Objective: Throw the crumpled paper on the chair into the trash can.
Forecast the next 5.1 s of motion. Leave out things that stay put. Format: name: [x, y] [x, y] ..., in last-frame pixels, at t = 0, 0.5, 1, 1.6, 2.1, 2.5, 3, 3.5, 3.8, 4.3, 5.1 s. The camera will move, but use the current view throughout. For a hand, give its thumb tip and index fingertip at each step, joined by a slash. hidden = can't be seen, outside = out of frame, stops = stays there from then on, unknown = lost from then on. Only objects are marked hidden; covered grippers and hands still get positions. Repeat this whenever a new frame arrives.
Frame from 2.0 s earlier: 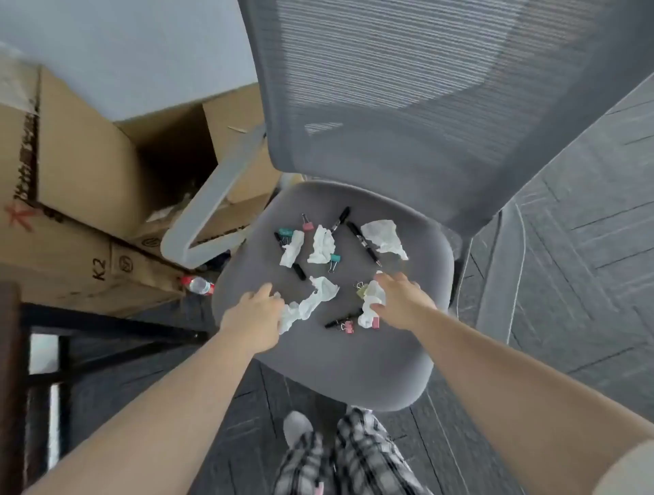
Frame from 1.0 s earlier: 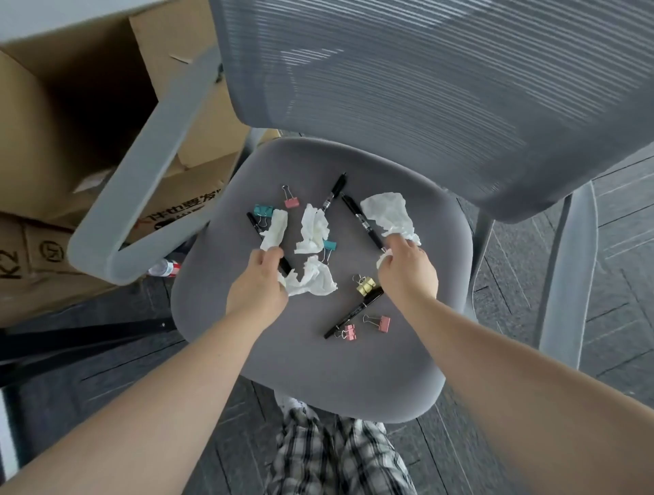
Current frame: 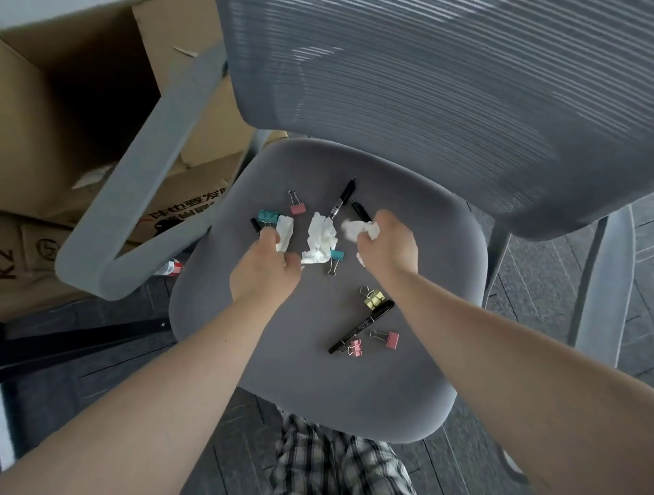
folded white paper strip: [284, 232] [287, 231] [289, 238] [234, 275] outside outside outside outside outside outside outside
crumpled white paper: [320, 238] [314, 239] [330, 232] [301, 259] [181, 484] outside outside outside outside outside outside
left hand: [285, 253]/[275, 243] [286, 246]/[284, 220] [277, 247]/[283, 242] [221, 291]/[222, 277] outside outside outside outside outside outside outside
right hand: [369, 233]/[372, 230] [309, 247]/[332, 238] [344, 234]/[347, 244] [317, 255]/[318, 249] [185, 488]/[187, 486] outside outside outside outside outside outside

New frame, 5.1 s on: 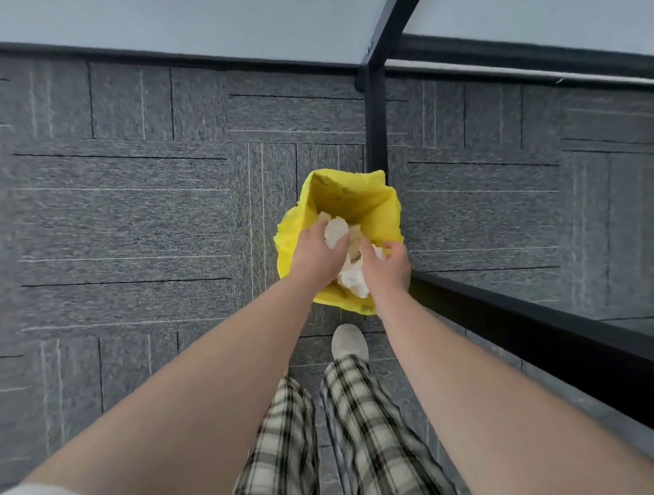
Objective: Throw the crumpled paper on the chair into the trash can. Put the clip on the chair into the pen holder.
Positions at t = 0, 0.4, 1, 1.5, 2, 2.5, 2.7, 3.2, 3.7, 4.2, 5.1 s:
crumpled white paper: [357, 274] [342, 253] [342, 253] [342, 253] hidden hidden hidden hidden hidden hidden hidden
left hand: [347, 231]/[325, 216] [337, 264]/[324, 227] [347, 337]/[340, 226] unknown
right hand: [365, 236]/[379, 243] [359, 259]/[378, 253] [410, 380]/[441, 315] unknown

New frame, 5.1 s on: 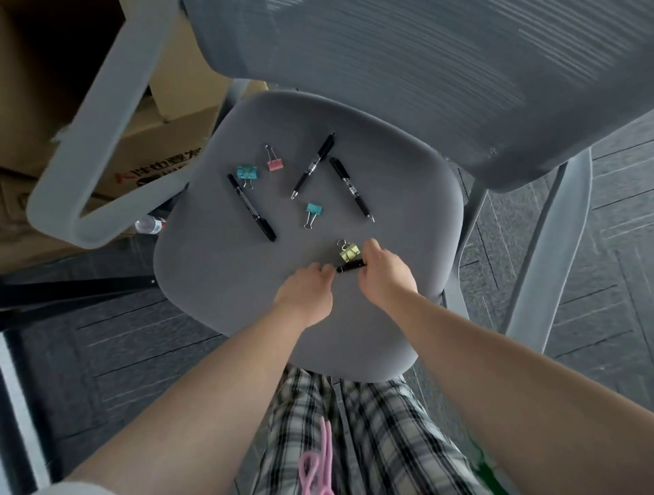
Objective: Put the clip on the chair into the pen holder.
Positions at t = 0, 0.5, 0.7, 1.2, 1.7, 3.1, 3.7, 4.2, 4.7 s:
teal binder clip: [246, 173] [246, 173] [246, 173] [246, 173] [252, 175] [217, 201] outside outside outside
pink binder clip: [274, 163] [274, 163] [274, 163] [274, 163] [274, 163] [277, 183] outside outside outside
left hand: [319, 287]/[322, 282] [313, 223]/[310, 200] [314, 225]/[315, 204] [277, 203]/[279, 200] [263, 185]/[240, 166] [226, 206]/[199, 196] outside outside outside
right hand: [370, 266]/[369, 262] [349, 252]/[351, 240] [346, 252]/[352, 237] [329, 223]/[331, 214] [274, 164]/[292, 158] [280, 188]/[289, 180] outside outside outside

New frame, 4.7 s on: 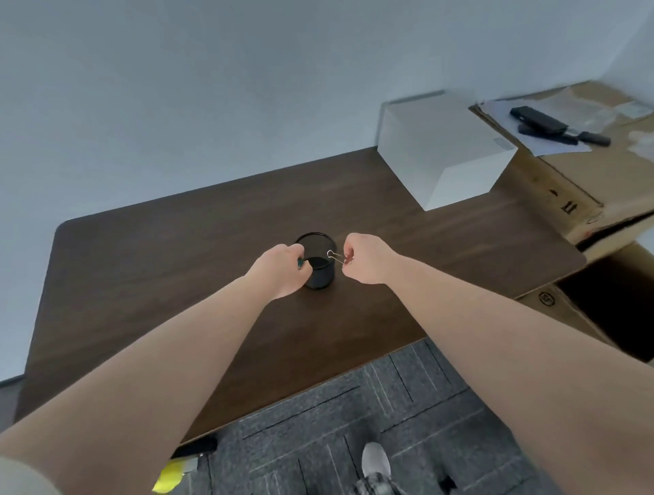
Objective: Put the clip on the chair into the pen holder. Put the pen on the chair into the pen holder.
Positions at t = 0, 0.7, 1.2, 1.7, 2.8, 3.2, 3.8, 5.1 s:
teal binder clip: [300, 262] [320, 245] [319, 266] [319, 266] hidden hidden hidden hidden
pink binder clip: [341, 258] [330, 236] [321, 240] hidden hidden hidden hidden hidden
left hand: [304, 260]/[296, 267] [324, 242]/[313, 242] [322, 249]/[311, 234] [313, 252]/[305, 235] [337, 272]/[332, 243] [466, 328]/[467, 293] outside outside
right hand: [350, 261]/[350, 255] [336, 238]/[335, 232] [328, 242]/[325, 236] [315, 239]/[311, 235] [366, 267]/[371, 251] [494, 341]/[503, 317] outside outside

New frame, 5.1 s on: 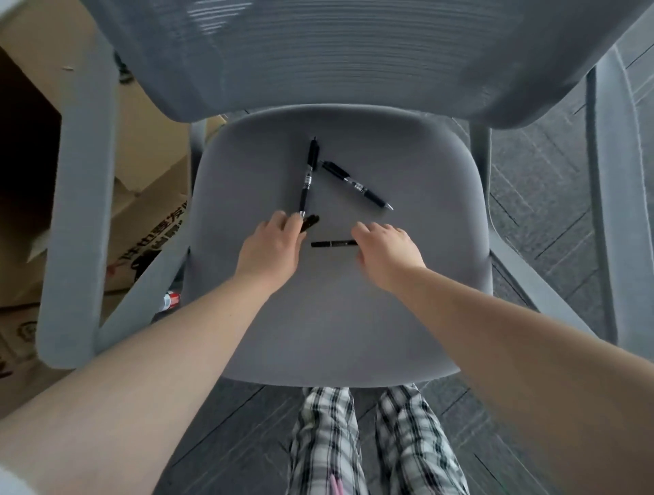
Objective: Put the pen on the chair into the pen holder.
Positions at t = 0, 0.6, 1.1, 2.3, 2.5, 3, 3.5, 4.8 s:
black marker pen: [342, 243] [348, 183] [354, 210] outside outside hidden hidden hidden
black marker pen: [307, 223] [307, 169] [310, 203] outside outside hidden hidden hidden
black click pen: [309, 177] [313, 166] [319, 198] outside outside hidden hidden hidden
black click pen: [358, 186] [343, 177] [350, 208] outside outside hidden hidden hidden
left hand: [300, 232]/[292, 226] [311, 194]/[297, 170] [300, 220]/[293, 214] outside outside unknown
right hand: [371, 248]/[364, 243] [370, 211]/[367, 188] [385, 230]/[378, 217] outside outside unknown

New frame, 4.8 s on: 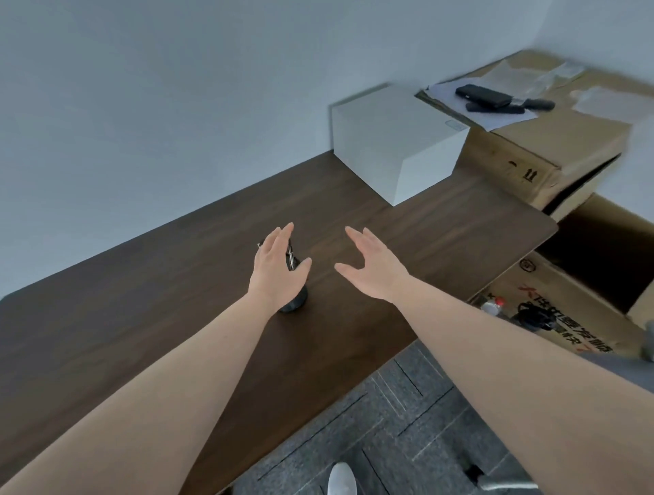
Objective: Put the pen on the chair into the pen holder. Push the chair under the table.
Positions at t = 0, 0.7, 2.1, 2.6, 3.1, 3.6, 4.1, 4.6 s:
gray mesh office chair: [625, 369] [625, 369] [625, 369] outside outside outside outside outside
left hand: [308, 257]/[288, 222] [586, 402]/[569, 343] outside outside outside outside outside outside
right hand: [335, 261]/[346, 224] outside outside outside outside outside outside outside

